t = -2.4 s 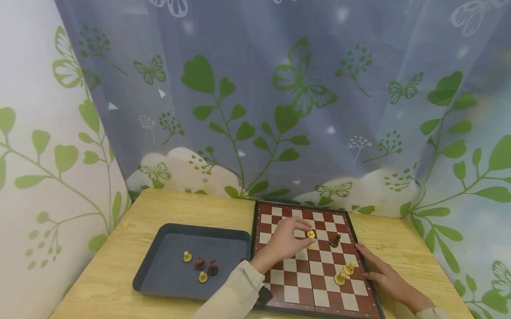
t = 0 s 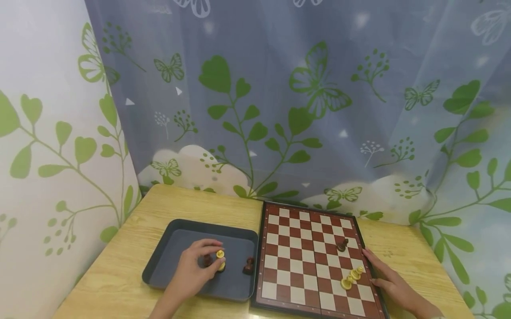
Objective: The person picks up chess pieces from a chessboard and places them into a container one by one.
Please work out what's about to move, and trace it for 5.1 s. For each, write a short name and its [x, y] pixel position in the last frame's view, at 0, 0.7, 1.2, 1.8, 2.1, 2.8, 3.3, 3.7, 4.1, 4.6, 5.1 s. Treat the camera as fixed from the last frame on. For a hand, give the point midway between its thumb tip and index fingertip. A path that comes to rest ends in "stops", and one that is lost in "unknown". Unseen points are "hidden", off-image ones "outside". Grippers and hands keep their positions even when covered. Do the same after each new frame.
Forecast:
yellow chess queen: [220, 260] [209, 251] [197, 249] [190, 258] [194, 266] stops
left hand: [228, 251] [216, 242] [205, 242] [202, 245] [203, 245] [217, 237] [252, 240] [289, 243] [314, 245] [338, 263] [347, 270]

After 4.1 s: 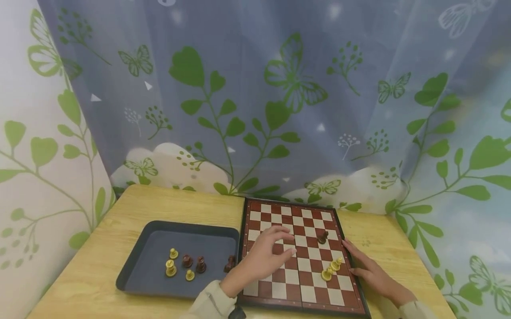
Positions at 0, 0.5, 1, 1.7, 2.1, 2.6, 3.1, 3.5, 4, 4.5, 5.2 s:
yellow chess rook: [327, 274] [327, 274] [327, 274] [330, 272] [330, 272] [334, 266] [322, 263] [303, 256] [282, 255] [265, 263] [235, 263]
left hand: [294, 239] [318, 256] [327, 262] [330, 266] [330, 267] [334, 262] [324, 256] [305, 249] [284, 250] [267, 256] [240, 254]

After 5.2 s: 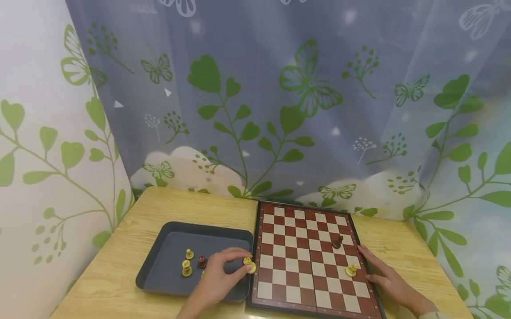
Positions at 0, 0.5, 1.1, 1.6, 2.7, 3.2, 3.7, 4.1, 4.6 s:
yellow chess rook: [249, 265] [238, 261] [217, 252] [209, 249] [216, 239] stops
left hand: [254, 257] [243, 254] [222, 243] [213, 242] [211, 239] [219, 240] [238, 235] [265, 229] [293, 230]

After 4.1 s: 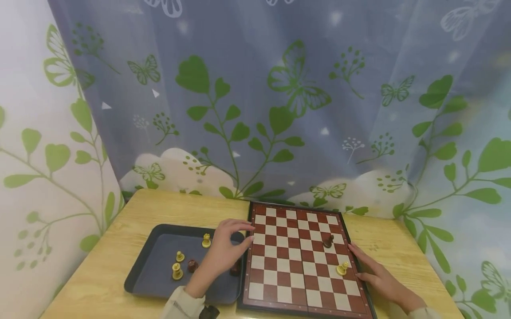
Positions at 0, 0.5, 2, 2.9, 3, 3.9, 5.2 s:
tall dark brown chess piece: [328, 241] [328, 241] [329, 243] [329, 243] [330, 241] [328, 242] [276, 224]
left hand: [255, 230] [284, 230] [328, 234] [331, 233] [331, 232] [330, 232] [278, 221]

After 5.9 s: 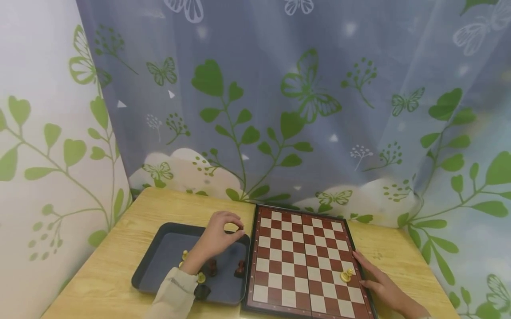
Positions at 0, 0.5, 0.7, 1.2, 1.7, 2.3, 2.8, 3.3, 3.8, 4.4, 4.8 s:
tall dark brown chess piece: [240, 230] [230, 233] [228, 233] [223, 235] [225, 243] [227, 251] [227, 257] [229, 283] stops
left hand: [246, 227] [236, 231] [235, 229] [230, 236] [233, 241] [233, 245] [232, 245] [232, 242] [244, 248] [268, 256] [293, 274]

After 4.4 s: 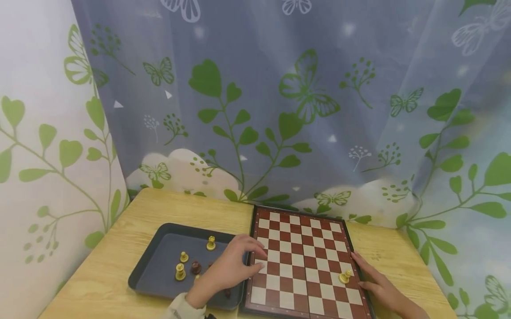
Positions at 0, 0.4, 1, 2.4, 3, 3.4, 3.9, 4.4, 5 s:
left hand: [266, 258] [292, 275] [322, 286] [345, 269] [348, 267] [347, 268] [348, 260] [346, 262] [338, 267]

